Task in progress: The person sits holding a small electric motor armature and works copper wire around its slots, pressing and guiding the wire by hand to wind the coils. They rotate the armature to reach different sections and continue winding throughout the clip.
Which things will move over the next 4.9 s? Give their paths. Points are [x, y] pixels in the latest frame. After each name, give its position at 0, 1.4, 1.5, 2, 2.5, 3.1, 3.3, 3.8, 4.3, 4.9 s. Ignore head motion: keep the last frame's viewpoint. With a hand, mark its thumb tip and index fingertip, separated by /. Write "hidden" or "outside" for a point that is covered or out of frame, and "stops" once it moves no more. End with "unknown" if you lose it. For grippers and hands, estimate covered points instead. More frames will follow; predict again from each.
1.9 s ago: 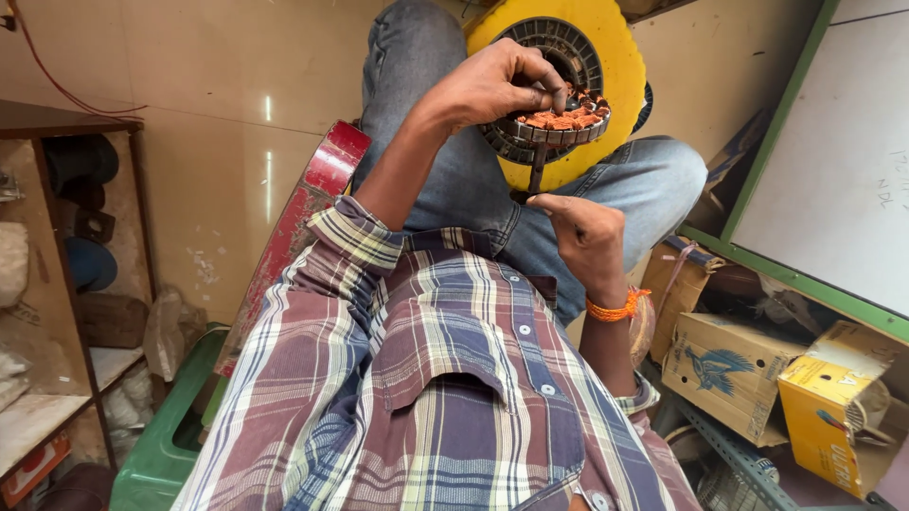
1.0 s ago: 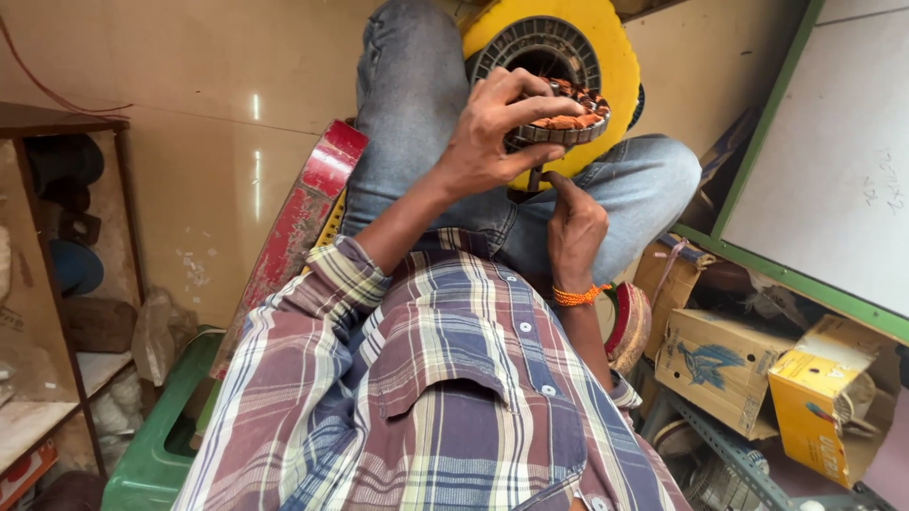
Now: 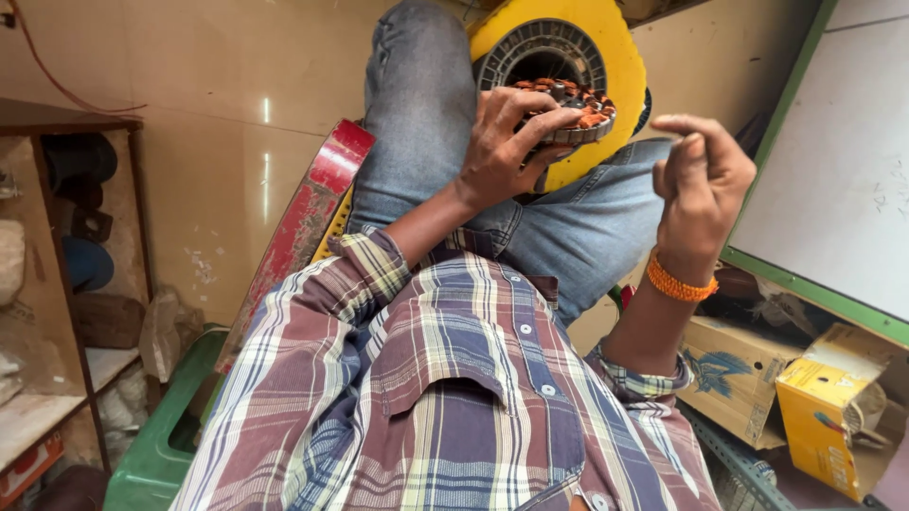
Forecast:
motor armature with copper coils: [567, 115] [564, 117] [563, 116] [564, 122] [562, 126] [564, 122] [565, 122] [571, 114] [569, 115] [553, 129]
thin copper wire strand: [646, 124] [586, 56] [587, 49] [548, 158] [547, 156] hidden hidden hidden [578, 151] [563, 166]
left hand: [569, 153]/[574, 113] [588, 103]/[577, 80] [585, 101]/[583, 85] [551, 110]/[561, 109] [546, 112]/[558, 109] [549, 103]/[558, 99] [549, 103]/[564, 98] [578, 149]/[581, 105] [577, 151]/[583, 107] [557, 162]/[557, 124]
right hand: [697, 137]/[665, 128] [602, 49]/[593, 45] [607, 42]/[590, 35] [554, 166]/[558, 160] [556, 166]/[549, 164] [550, 155]/[538, 157] [551, 158]/[540, 163] [568, 156]/[566, 153] [580, 157]/[577, 156] [575, 173]/[571, 170]

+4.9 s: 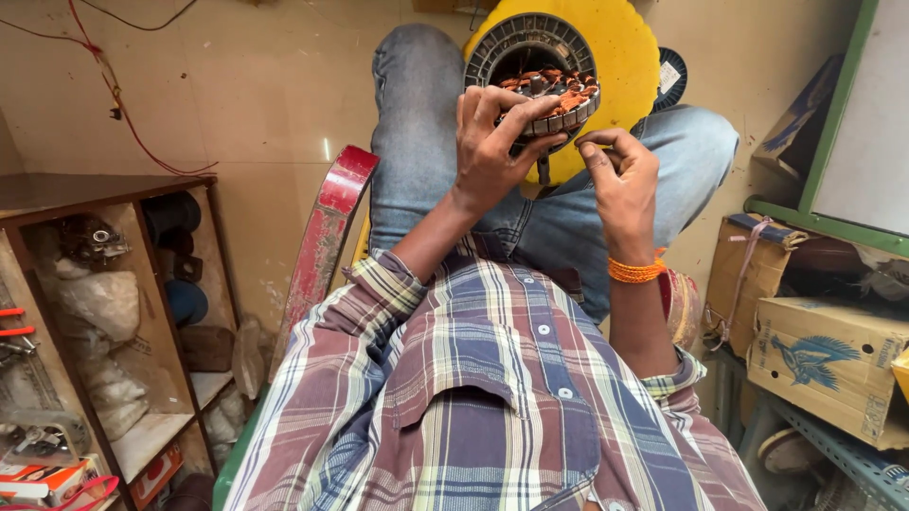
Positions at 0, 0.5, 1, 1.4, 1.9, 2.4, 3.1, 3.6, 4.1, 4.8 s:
motor armature with copper coils: [548, 105] [546, 100] [548, 96] [545, 94] [545, 95] [540, 93] [543, 101] [545, 107] [558, 85] [567, 72]
thin copper wire strand: [574, 143] [620, 126] [575, 82] [579, 31] [540, 29] [546, 30] [560, 92] [540, 155] hidden hidden
left hand: [560, 139]/[550, 99] [564, 136]/[549, 95] [567, 135]/[553, 91] [568, 133]/[552, 90] [568, 133]/[551, 91] [564, 129]/[547, 88] [541, 77]/[537, 28] [528, 95]/[535, 66] [560, 116]/[553, 79] [567, 89]/[569, 43]
right hand: [587, 148]/[583, 145] [640, 116]/[637, 125] [591, 75]/[588, 73] [598, 23]/[591, 19] [555, 24]/[553, 21] [556, 14]/[551, 12] [564, 88]/[574, 85] [545, 164]/[553, 170] [559, 143]/[561, 148] [568, 130]/[569, 135]

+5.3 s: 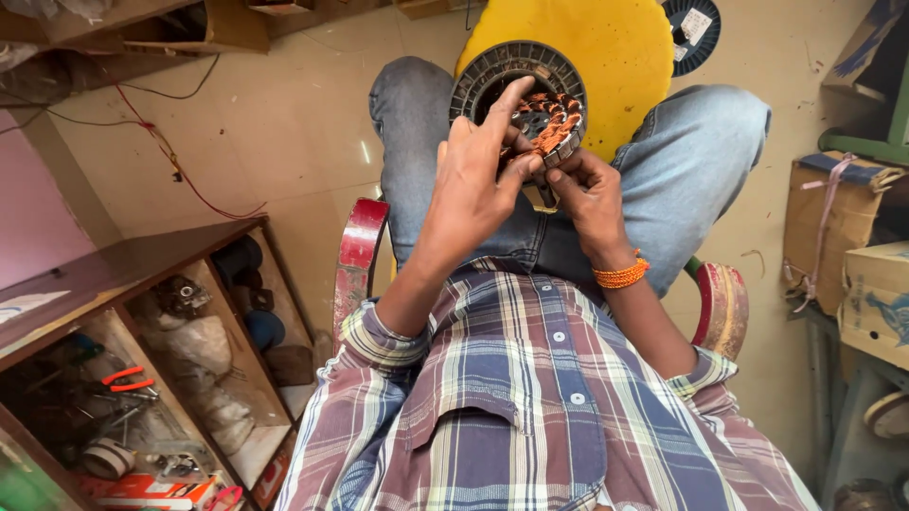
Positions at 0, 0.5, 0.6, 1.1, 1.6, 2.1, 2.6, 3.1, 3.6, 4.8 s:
motor armature with copper coils: [537, 132] [530, 138] [531, 138] [536, 142] [533, 142] [527, 139] [530, 144] [525, 145] [532, 154] [530, 158]
thin copper wire strand: hidden hidden hidden hidden hidden hidden hidden hidden [565, 185] [590, 186]
left hand: [537, 164]/[530, 82] [523, 164]/[522, 81] [520, 178]/[506, 84] [519, 176]/[540, 101] [518, 176]/[550, 123] [515, 175]/[528, 147] [534, 199]/[529, 160] [522, 187]/[521, 160] [547, 188]/[528, 161] [540, 185]/[528, 161]
right hand: [551, 172]/[551, 172] [544, 175]/[548, 179] [545, 176]/[549, 180] [544, 174]/[551, 182] [542, 176]/[547, 183] [541, 175]/[546, 182] [541, 177]/[546, 183] [546, 175]/[548, 180] [574, 190]/[573, 186] [603, 191]/[601, 187]

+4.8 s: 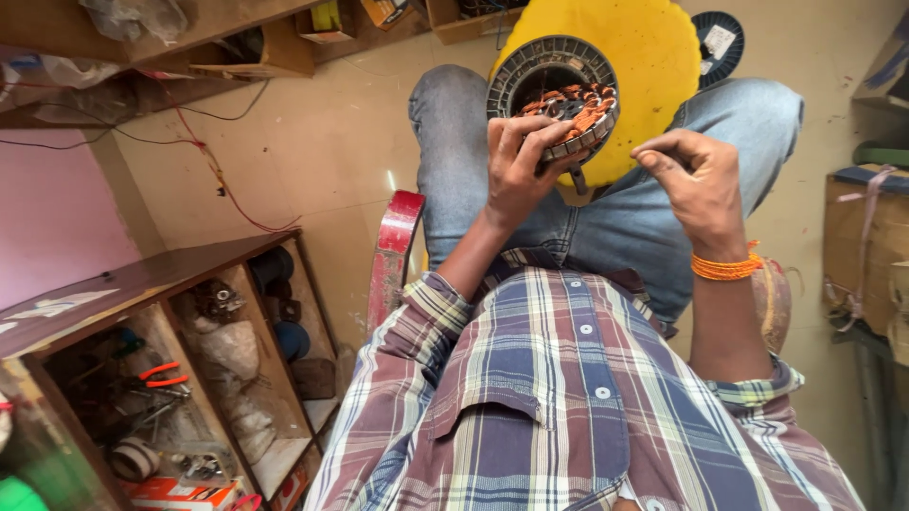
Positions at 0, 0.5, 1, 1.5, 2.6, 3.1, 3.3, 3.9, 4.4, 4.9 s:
thin copper wire strand: [628, 152] [610, 142] [590, 129] [593, 127] [560, 89] [586, 94] [583, 120] [576, 182] [570, 171] [654, 149]
left hand: [576, 151]/[565, 122] [584, 151]/[573, 119] [597, 151]/[577, 121] [601, 148]/[580, 121] [599, 153]/[574, 126] [570, 113]/[547, 60] [565, 123]/[564, 77] [558, 126]/[560, 72] [554, 140]/[561, 102] [600, 150]/[581, 120]
right hand: [642, 156]/[640, 153] [625, 141]/[623, 136] [599, 125]/[602, 121] [598, 118]/[604, 117] [564, 75]/[566, 74] [594, 85]/[613, 75] [656, 101]/[671, 100] [588, 185]/[579, 181] [587, 181]/[574, 174] [668, 149]/[670, 143]

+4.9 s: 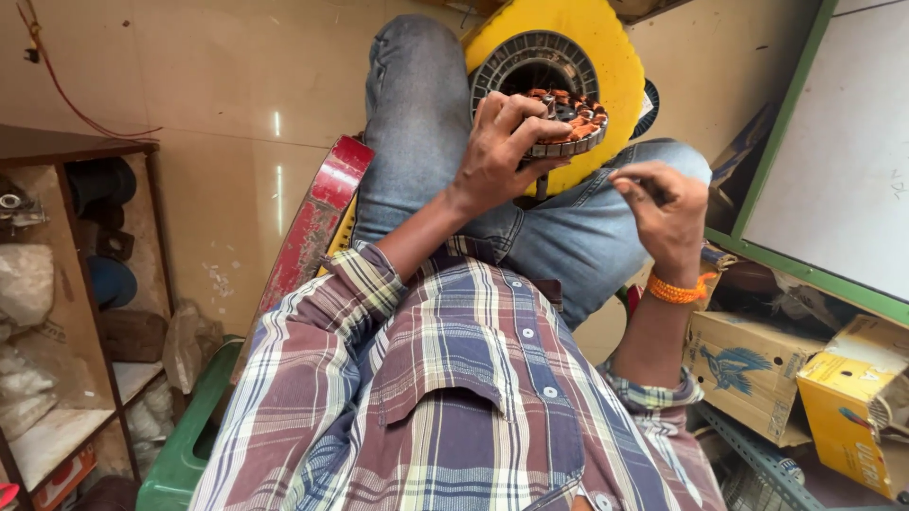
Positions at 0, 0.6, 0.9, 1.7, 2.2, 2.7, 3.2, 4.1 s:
thin copper wire strand: [606, 175] [581, 113] [574, 102] [567, 97] [539, 173] [539, 174] [549, 175] [591, 154]
left hand: [565, 160]/[564, 125] [566, 162]/[564, 128] [566, 161]/[567, 129] [579, 111]/[570, 92] [537, 134]/[547, 126] [538, 134]/[548, 124] [553, 151]/[547, 126] [574, 164]/[566, 128]
right hand: [618, 178]/[621, 173] [590, 109]/[599, 110] [583, 98]/[587, 98] [569, 93]/[591, 91] [542, 182]/[550, 181] [544, 184]/[546, 184] [560, 178]/[557, 177] [597, 156]/[607, 153]

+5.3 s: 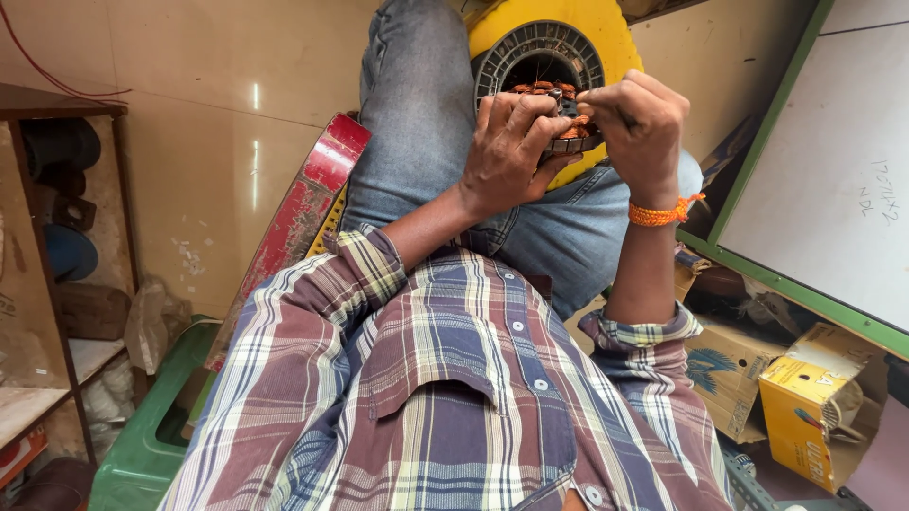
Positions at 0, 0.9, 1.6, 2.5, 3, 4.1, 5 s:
thin copper wire strand: [577, 99] [573, 150] [528, 164] [600, 132] [578, 82] [546, 161] [530, 167]
left hand: [577, 159]/[565, 122] [557, 118]/[561, 116] [537, 130]/[549, 115] [554, 151]/[563, 117] [563, 161]/[563, 117] [537, 126]/[548, 118] [534, 129]/[544, 123]
right hand: [590, 100]/[590, 97] [577, 150]/[589, 148] [532, 166]/[535, 164] [605, 128]/[621, 135] [586, 80]/[593, 76] [549, 165]/[561, 161] [533, 170]/[538, 168]

